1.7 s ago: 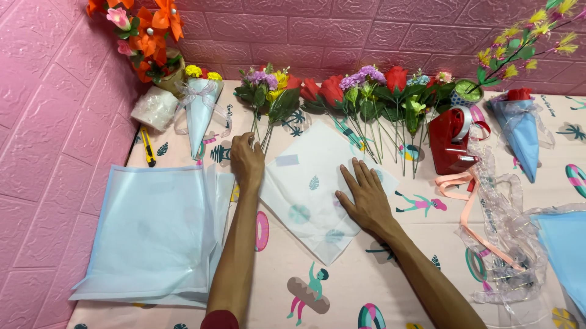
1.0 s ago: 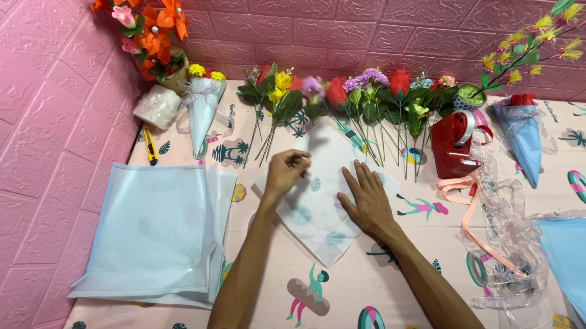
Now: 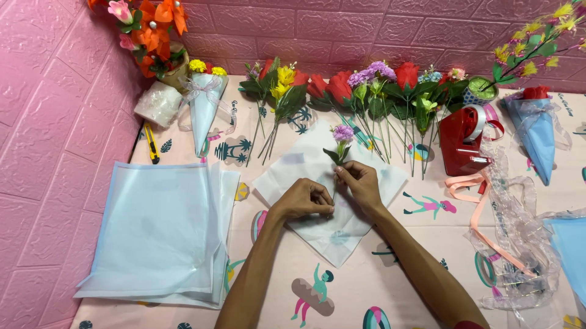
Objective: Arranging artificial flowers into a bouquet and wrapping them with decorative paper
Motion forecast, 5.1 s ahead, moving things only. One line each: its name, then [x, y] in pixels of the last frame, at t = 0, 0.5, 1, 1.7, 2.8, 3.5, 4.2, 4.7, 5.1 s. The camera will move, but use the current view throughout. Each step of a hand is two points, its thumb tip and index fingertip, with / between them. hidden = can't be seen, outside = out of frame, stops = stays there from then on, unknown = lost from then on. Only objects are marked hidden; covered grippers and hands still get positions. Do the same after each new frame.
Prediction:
purple artificial flower stem: [341, 150] [345, 150] [338, 149] [327, 142] [306, 129] [318, 141] [327, 135] [371, 124] [299, 139]
purple artificial flower stem: [380, 82] [380, 82] [380, 82] [385, 81] [328, 123] [339, 138] [345, 131] [384, 126] [313, 129]
left hand: [330, 210]/[329, 206] [331, 196]/[332, 194] [330, 195]/[331, 192] [327, 186]/[328, 184] [322, 177]/[321, 173] [324, 178]/[326, 174] [325, 179]/[327, 173] [324, 176]/[326, 172] [320, 173]/[322, 168]
right hand: [338, 169]/[335, 173] [343, 167]/[338, 170] [373, 142]/[376, 139] [393, 130]/[385, 131] [323, 185]/[323, 175] [320, 196]/[321, 193] [321, 191]/[317, 182] [340, 171]/[332, 175] [320, 187]/[317, 192]

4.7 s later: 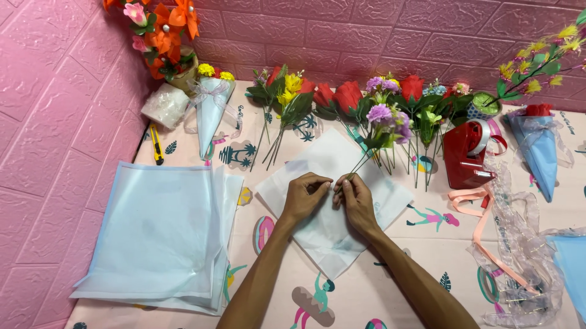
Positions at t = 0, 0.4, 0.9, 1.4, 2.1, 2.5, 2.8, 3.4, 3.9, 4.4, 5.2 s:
purple artificial flower stem: [378, 135] [305, 147] [319, 155] [315, 153] [312, 149] [313, 144] [315, 142] [310, 144] [313, 145] [311, 142] [313, 138]
purple artificial flower stem: [392, 137] [320, 137] [339, 151] [337, 148] [334, 141] [337, 140] [353, 146] [344, 142] [348, 143] [345, 147] [343, 143]
red artificial rose: [351, 103] [351, 103] [351, 104] [386, 84] [332, 113] [337, 110] [343, 116] [326, 120] [328, 122] [330, 127] [333, 125]
right hand: [345, 180]/[336, 183] [325, 195]/[321, 200] [374, 160]/[377, 154] [387, 152]/[388, 152] [329, 195]/[327, 188] [334, 194]/[333, 190] [333, 194]/[332, 191] [331, 196]/[328, 194] [328, 197]/[327, 194] stops

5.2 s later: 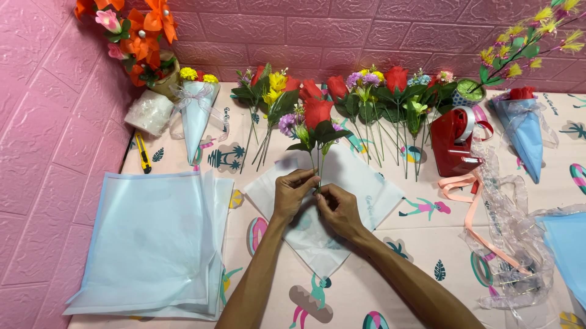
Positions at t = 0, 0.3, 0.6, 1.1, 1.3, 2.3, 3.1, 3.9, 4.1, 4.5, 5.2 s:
purple artificial flower stem: [331, 139] [327, 138] [321, 141] [329, 142] [337, 138] [339, 140] [332, 139] [342, 139] [346, 141] [328, 136] [333, 132]
red artificial rose: [319, 122] [317, 124] [313, 128] [315, 132] [310, 131] [323, 135] [314, 135] [324, 134] [329, 134] [310, 133] [312, 128]
left hand: [317, 180]/[317, 169] [316, 179]/[315, 166] [314, 176]/[311, 162] [314, 178]/[315, 176] [315, 178]/[316, 176] [319, 182]/[320, 179] [318, 183]/[319, 181] [320, 184]/[325, 177] [322, 186]/[327, 178] stops
right hand: [318, 197]/[317, 195] [315, 198]/[316, 196] [313, 202]/[313, 200] [316, 197]/[316, 195] [322, 191]/[320, 189] [320, 194]/[317, 193] [318, 194]/[317, 193] [321, 194]/[321, 201] [321, 195]/[320, 200] [320, 193]/[317, 193] [331, 185]/[329, 180]

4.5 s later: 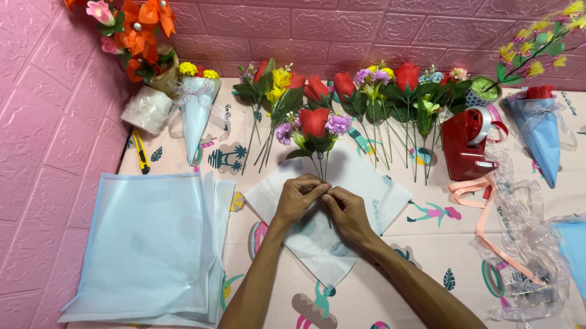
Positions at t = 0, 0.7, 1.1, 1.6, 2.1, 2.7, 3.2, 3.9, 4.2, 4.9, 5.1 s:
purple artificial flower stem: [298, 142] [297, 135] [324, 146] [321, 147] [326, 148] [317, 148] [318, 148] [325, 145] [321, 147] [323, 142] [325, 143]
purple artificial flower stem: [334, 136] [340, 132] [366, 156] [364, 153] [368, 151] [360, 148] [361, 148] [366, 150] stops
red artificial rose: [315, 133] [317, 127] [345, 145] [343, 144] [346, 146] [337, 144] [339, 144] [345, 144] [343, 145] [344, 139] [347, 142]
left hand: [325, 187]/[329, 187] [325, 186]/[329, 184] [332, 202]/[335, 203] [333, 201]/[338, 200] stops
right hand: [324, 196]/[321, 196] [337, 188]/[334, 182] [335, 191]/[325, 189] [339, 187]/[325, 189] [343, 183]/[329, 184] [337, 187]/[335, 188] [339, 187]/[334, 189] [335, 190]/[333, 192] [336, 188]/[332, 190] [342, 183]/[333, 189] [344, 182]/[333, 185]

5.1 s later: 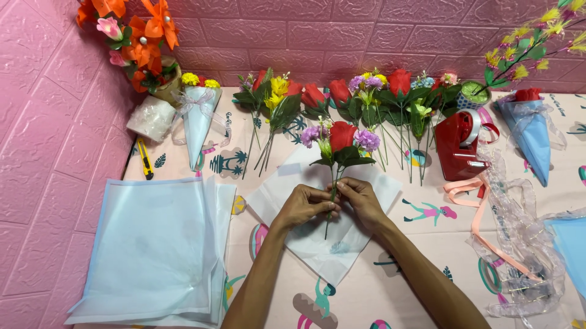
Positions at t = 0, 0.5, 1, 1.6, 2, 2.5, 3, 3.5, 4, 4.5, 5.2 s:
purple artificial flower stem: [321, 147] [322, 148] [321, 151] [311, 150] [317, 149] [302, 141] [311, 142] [311, 142] [311, 143] [312, 143] [321, 141]
purple artificial flower stem: [362, 149] [364, 152] [362, 154] [355, 149] [359, 152] [343, 136] [352, 140] [351, 141] [352, 141] [352, 142] [361, 146]
red artificial rose: [342, 145] [345, 148] [342, 150] [332, 148] [339, 148] [321, 136] [331, 138] [332, 138] [332, 138] [333, 138] [343, 141]
left hand: [332, 204]/[337, 200] [331, 207]/[336, 202] [332, 207]/[336, 203] [330, 205]/[335, 203] [330, 206]/[334, 205] [327, 193]/[332, 190] [329, 197]/[333, 195] [329, 198]/[333, 196] unknown
right hand: [340, 183]/[331, 187] [338, 185]/[332, 186] [337, 187]/[332, 188] [334, 188]/[325, 185] [335, 191]/[327, 192] [331, 189]/[324, 177] [493, 152]/[504, 152] [476, 157]/[475, 162] [499, 187]/[510, 189] [392, 180]/[388, 175] [335, 192]/[341, 187]

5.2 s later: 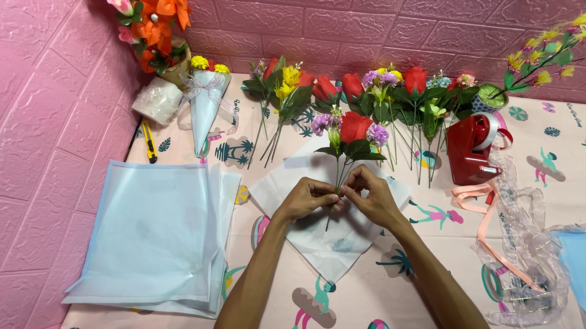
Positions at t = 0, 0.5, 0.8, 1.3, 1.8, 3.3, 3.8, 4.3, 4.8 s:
right hand: [342, 189]/[349, 185] [339, 190]/[348, 186] [339, 189]/[350, 186] [350, 185]/[353, 188] [341, 187]/[347, 192] [344, 187]/[338, 186] [345, 184]/[339, 185] [345, 188]/[335, 184] [346, 182]/[346, 183]

